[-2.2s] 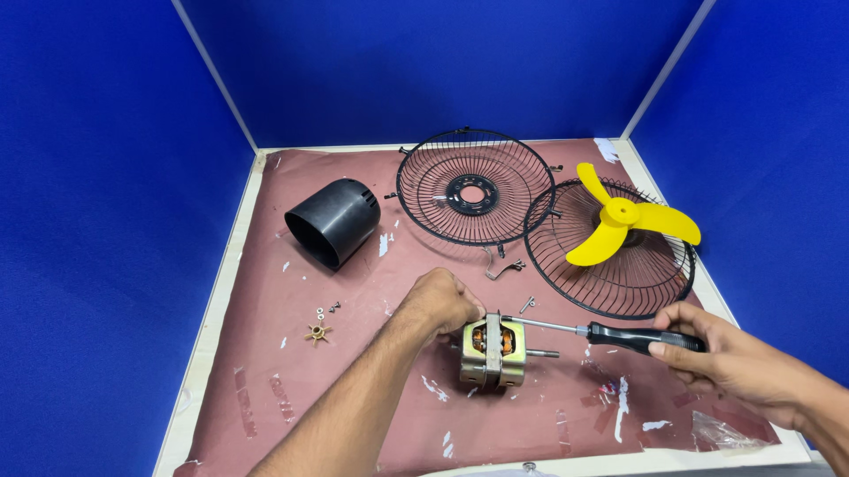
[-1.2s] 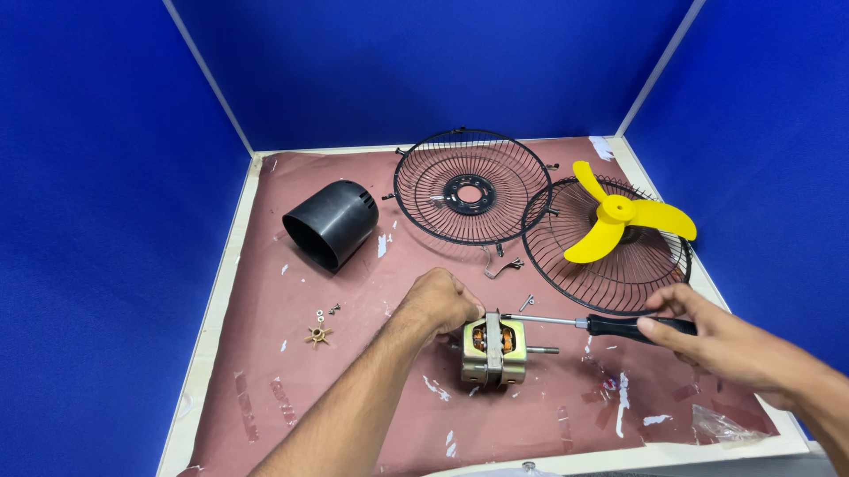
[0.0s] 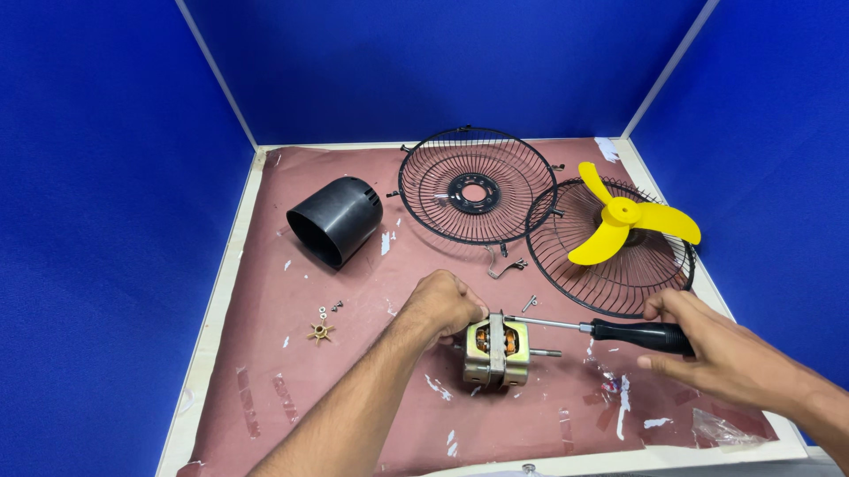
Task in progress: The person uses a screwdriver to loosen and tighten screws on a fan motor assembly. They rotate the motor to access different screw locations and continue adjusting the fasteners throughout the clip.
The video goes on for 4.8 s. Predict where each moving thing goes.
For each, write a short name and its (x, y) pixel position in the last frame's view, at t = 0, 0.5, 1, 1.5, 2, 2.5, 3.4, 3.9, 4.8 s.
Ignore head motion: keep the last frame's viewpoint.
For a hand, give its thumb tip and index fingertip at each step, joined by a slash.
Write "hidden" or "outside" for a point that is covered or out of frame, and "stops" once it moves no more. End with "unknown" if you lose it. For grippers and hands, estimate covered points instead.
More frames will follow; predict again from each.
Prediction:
black-handled screwdriver: (608, 330) (603, 338) (605, 333) (603, 338) (601, 340) (603, 337) (603, 336) (602, 336) (599, 345)
right hand: (641, 361)/(657, 329) (628, 328)/(615, 322) (632, 340)/(633, 325) (645, 369)/(644, 342) (638, 335)/(644, 348) (635, 363)/(641, 334) (633, 327)/(643, 350) (631, 344)/(635, 349) (629, 338)/(639, 355)

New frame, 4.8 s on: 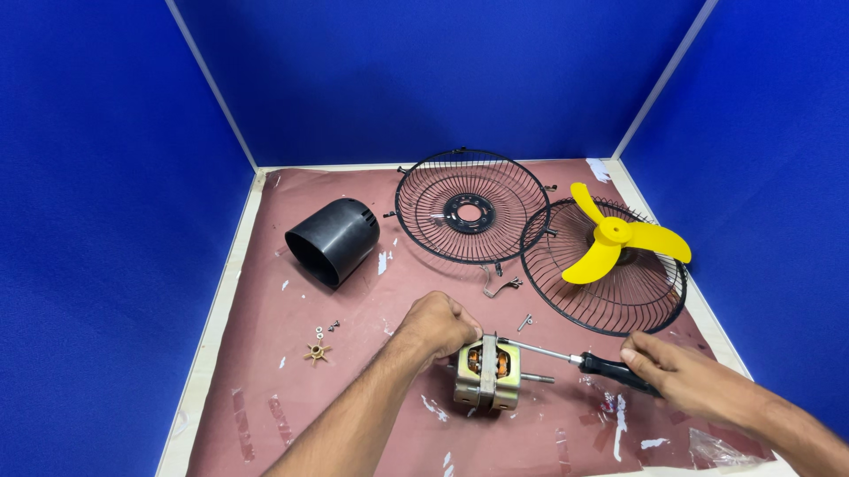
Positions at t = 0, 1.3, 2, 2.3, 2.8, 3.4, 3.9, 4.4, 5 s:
black-handled screwdriver: (594, 363) (594, 354) (594, 346) (596, 343) (598, 344) (596, 347) (596, 342) (598, 342) (591, 340)
right hand: (623, 355)/(635, 373) (628, 342)/(643, 359) (623, 343)/(646, 355) (628, 351)/(635, 348) (639, 348)/(644, 339) (642, 342)/(652, 344) (654, 332)/(655, 338) (656, 320)/(659, 345) (634, 341)/(632, 334)

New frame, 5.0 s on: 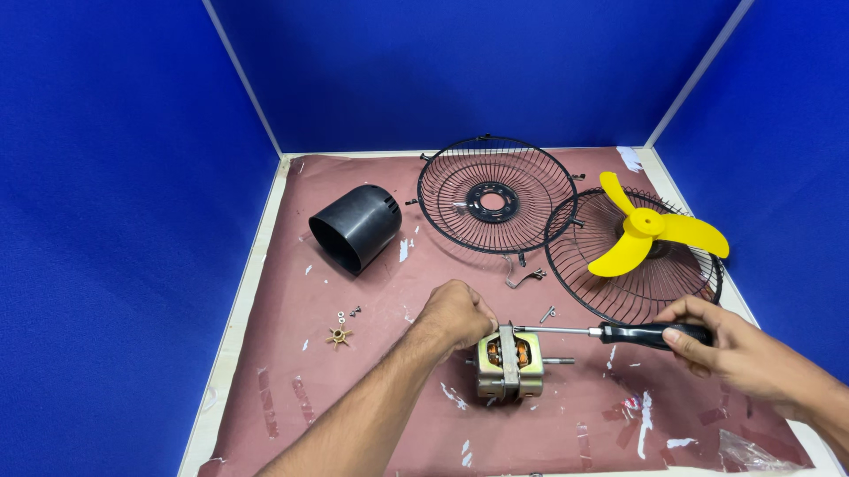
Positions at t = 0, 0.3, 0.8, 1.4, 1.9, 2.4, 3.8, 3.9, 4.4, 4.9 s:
metal fan motor: (509, 363) (508, 363) (510, 359) (484, 342) (470, 340) (468, 345) (475, 349) (473, 346) (475, 357) (477, 357)
black-handled screwdriver: (616, 334) (615, 341) (612, 339) (574, 307) (543, 292) (544, 311) (558, 323) (556, 322) (564, 345) (570, 355)
left hand: (487, 328)/(491, 327) (488, 328)/(489, 329) (555, 379)/(487, 324) (504, 338)/(458, 312) (483, 333)/(442, 308) (479, 331)/(443, 311) (487, 338)/(454, 315) (484, 337)/(451, 313) (490, 348)/(458, 322) (492, 349)/(462, 320)
right hand: (662, 335)/(660, 329) (656, 328)/(667, 349) (642, 363)/(648, 331) (609, 325)/(594, 286) (569, 305)/(557, 276) (584, 337)/(546, 307) (565, 332)/(565, 326) (567, 325)/(578, 331) (562, 367)/(586, 363) (560, 352)/(569, 373)

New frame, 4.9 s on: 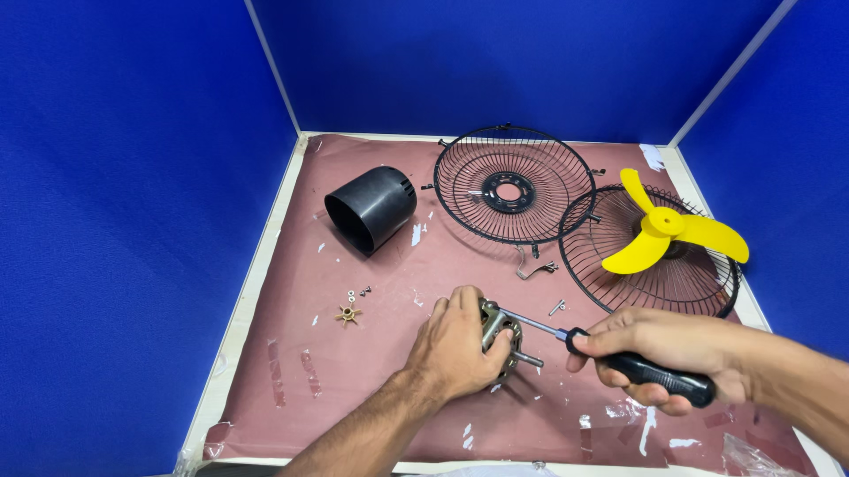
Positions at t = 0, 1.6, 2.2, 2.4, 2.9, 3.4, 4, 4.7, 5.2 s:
metal fan motor: (490, 342) (483, 333) (484, 330) (479, 332) (475, 331) (474, 294) (487, 319) (482, 343) (484, 339)
black-handled screwdriver: (586, 346) hidden (554, 297) (553, 316) (546, 328) (537, 330) stops
left hand: (505, 335)/(477, 304) (492, 319)/(462, 296) (497, 314)/(462, 293) (487, 312)/(449, 302) (463, 310)/(470, 326) (477, 307)/(457, 295) (473, 317)/(475, 301) (491, 320)/(477, 301) (495, 316)/(476, 300)
right hand: (577, 342)/(583, 364) outside (531, 292)/(538, 303) (530, 302)/(535, 317) (526, 331)/(539, 323) (517, 329)/(538, 310) (502, 323)/(495, 287) (521, 323)/(511, 302) (556, 312)/(570, 304)

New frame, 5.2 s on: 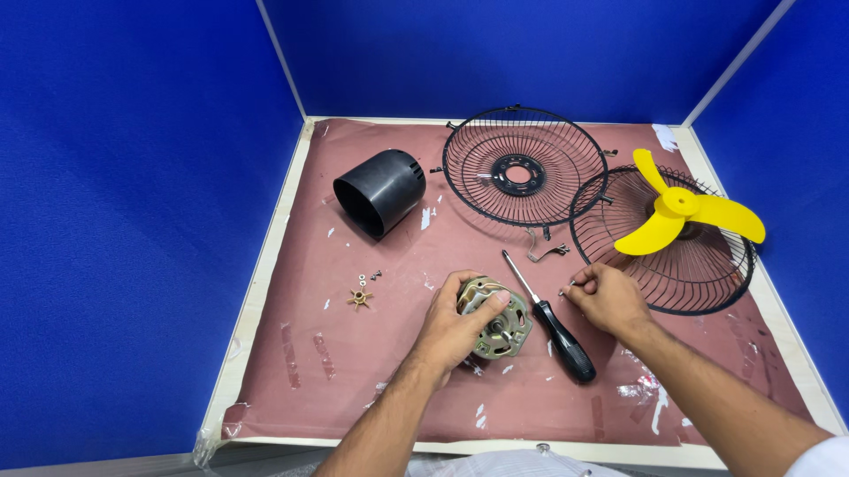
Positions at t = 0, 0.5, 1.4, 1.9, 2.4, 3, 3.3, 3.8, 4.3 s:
metal fan motor: (494, 319) (488, 310) (488, 311) (486, 309) (489, 306) (490, 307) (492, 306) (488, 306) (488, 292)
black-handled screwdriver: (545, 314) (545, 314) (545, 314) (545, 314) (545, 314) (545, 313) (544, 318) (578, 293) (590, 281)
long silver bolt: (564, 290) (562, 271) hidden hidden hidden hidden hidden hidden hidden
left hand: (505, 297)/(485, 281) (497, 277)/(477, 277) (487, 284)/(480, 274) (485, 283)/(476, 273) (468, 264)/(475, 271) (485, 282)/(477, 273) (485, 281)/(478, 273) (479, 283)/(477, 270) (503, 297)/(464, 251)
right hand: (565, 294)/(579, 286) (562, 269)/(569, 266) (480, 270)/(485, 265) (481, 269)/(481, 272) (479, 267)/(485, 268) (547, 315)/(558, 305) (545, 336)/(560, 316) (577, 302)/(575, 307) (574, 289)/(584, 285)

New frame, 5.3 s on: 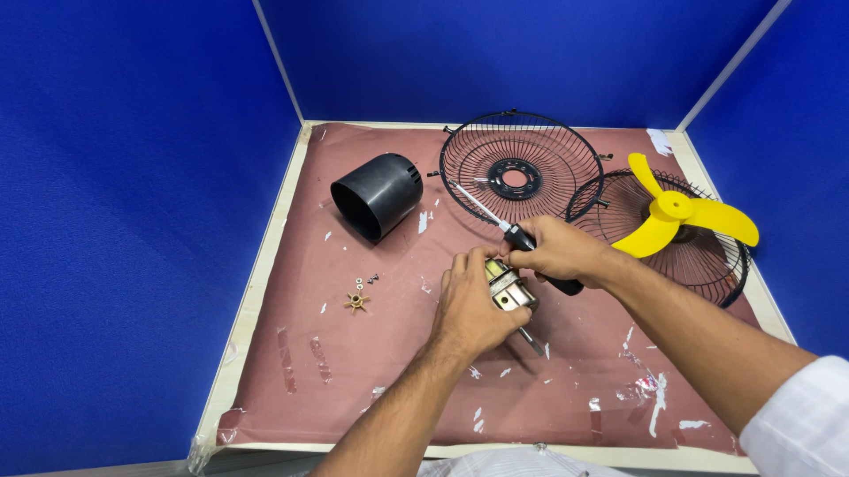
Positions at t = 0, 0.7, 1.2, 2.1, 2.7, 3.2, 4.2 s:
black-handled screwdriver: (520, 238) (536, 233) (575, 258) (564, 271) (565, 267) (563, 263) (557, 264)
left hand: (524, 316)/(494, 253) (535, 319)/(511, 259) stops
right hand: (505, 262)/(509, 260) (518, 267)/(526, 255) (549, 279)/(551, 274) (541, 286)/(542, 276) (537, 283)/(541, 275) (536, 280)/(540, 272) (536, 277)/(543, 263)

